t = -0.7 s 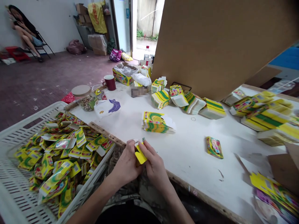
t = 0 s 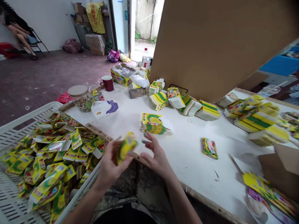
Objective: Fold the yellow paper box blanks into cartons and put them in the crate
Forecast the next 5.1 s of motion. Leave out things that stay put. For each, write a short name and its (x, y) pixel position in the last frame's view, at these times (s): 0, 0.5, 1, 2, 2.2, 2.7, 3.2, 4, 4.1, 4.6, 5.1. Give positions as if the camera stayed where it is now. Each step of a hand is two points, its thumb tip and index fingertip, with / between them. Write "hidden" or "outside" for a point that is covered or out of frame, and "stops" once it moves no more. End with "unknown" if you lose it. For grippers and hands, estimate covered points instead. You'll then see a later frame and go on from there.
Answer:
yellow paper carton: (126, 147) (76, 136) stops
yellow paper carton: hidden (152, 120) (126, 148) (125, 148) (128, 151) (124, 153) (134, 148) (145, 166) (144, 165) (138, 156) (136, 152)
left hand: (128, 154)/(120, 138) (101, 147)/(107, 146) (118, 143)/(129, 136) (116, 143)/(129, 137) (122, 149)/(131, 140) (113, 152)/(131, 143) (132, 146)/(132, 143) (146, 172)/(146, 152) (144, 170)/(145, 155) (136, 164)/(136, 149) (136, 162)/(131, 145)
right hand: (142, 150)/(146, 132) (160, 123)/(160, 122) (137, 158)/(141, 154) (132, 169)/(138, 156) (134, 162)/(138, 154) (130, 168)/(136, 149) (144, 153)/(140, 154) (141, 158)/(138, 146) (144, 158)/(140, 143) (146, 159)/(142, 144) (141, 157)/(146, 136)

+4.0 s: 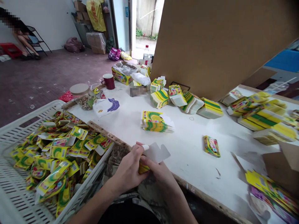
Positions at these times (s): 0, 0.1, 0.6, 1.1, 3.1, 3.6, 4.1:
yellow paper carton: (146, 163) (145, 162) (139, 153) (137, 149) (82, 172) stops
yellow paper carton: hidden hidden hidden hidden (126, 147) (138, 150) (138, 152)
left hand: (147, 169)/(147, 150) (145, 167)/(146, 153) (137, 161)/(137, 146) (137, 159)/(132, 142) (130, 147)/(132, 142) (134, 144)/(134, 138) (133, 144)/(135, 140)
right hand: (142, 155)/(139, 143) (145, 155)/(141, 141) (147, 156)/(143, 141) (142, 154)/(147, 133) (129, 162)/(134, 151) (145, 146)/(141, 147) (144, 149)/(142, 152)

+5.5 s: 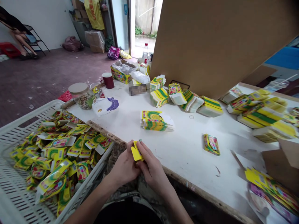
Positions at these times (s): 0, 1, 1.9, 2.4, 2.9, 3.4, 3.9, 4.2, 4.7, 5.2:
yellow paper carton: (136, 152) (72, 144) (69, 141) stops
yellow paper carton: hidden (153, 116) (129, 153) (121, 151) (130, 146) (134, 148) (139, 152) (146, 164) (142, 151) (141, 152)
left hand: (140, 162)/(142, 148) (74, 150)/(97, 140) (130, 154)/(132, 141) (113, 142)/(125, 144) (126, 147)/(131, 141) (125, 141)/(126, 135) (144, 160)/(138, 141) (142, 169)/(146, 153) (137, 159)/(136, 145) (140, 160)/(135, 142)
right hand: (139, 161)/(137, 143) (161, 121)/(161, 116) (134, 161)/(142, 159) (128, 168)/(134, 162) (140, 152)/(137, 150) (148, 152)/(144, 151) (152, 156)/(162, 138) (145, 159)/(139, 145) (146, 155)/(144, 140) (144, 157)/(144, 140)

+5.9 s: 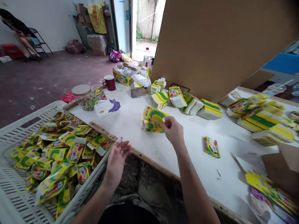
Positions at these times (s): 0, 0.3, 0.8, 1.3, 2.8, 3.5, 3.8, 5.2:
yellow paper carton: (156, 116) (133, 149) (125, 151) (134, 151) (140, 144) (146, 161) (139, 156) hidden
left hand: (116, 146)/(122, 139) (132, 146)/(135, 137) (120, 143)/(131, 143) (137, 153)/(133, 141) (123, 142)/(126, 133) (144, 167)/(148, 151) (143, 164)/(145, 149) (119, 146)/(125, 141)
right hand: (160, 124)/(163, 123) (143, 157)/(148, 155) (136, 167)/(138, 161) (139, 158)/(136, 151) (155, 151)/(148, 146) (145, 153)/(142, 141) (144, 161)/(139, 145) (161, 124)/(164, 122)

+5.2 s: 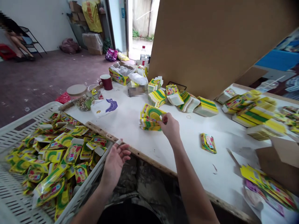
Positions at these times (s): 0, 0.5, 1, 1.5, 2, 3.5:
yellow paper carton: (153, 114) (131, 153) (128, 147) (135, 151) (143, 158) (131, 148)
left hand: (116, 146)/(122, 141) (128, 150)/(134, 143) (117, 146)/(129, 142) (137, 162)/(130, 132) (143, 163)/(143, 145) (134, 156)/(125, 142)
right hand: (158, 122)/(161, 120) (138, 161)/(141, 160) (136, 158)/(136, 150) (150, 154)/(142, 153) (150, 153)/(144, 139) (139, 147)/(137, 131)

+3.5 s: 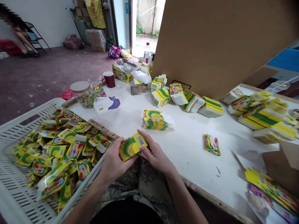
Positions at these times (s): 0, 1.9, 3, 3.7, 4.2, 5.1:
yellow paper carton: (133, 146) (69, 172) stops
yellow paper carton: hidden (128, 147) (145, 160) (138, 155) (141, 155) (137, 153)
left hand: (136, 154)/(127, 140) (119, 144)/(127, 138) (143, 165)/(145, 149) (138, 163)/(135, 143) (139, 164)/(139, 141) (133, 146)/(129, 140)
right hand: (141, 146)/(139, 130) (132, 160)/(136, 152) (149, 153)/(143, 144) (142, 162)/(136, 151) (144, 163)/(139, 158) (146, 161)/(140, 155)

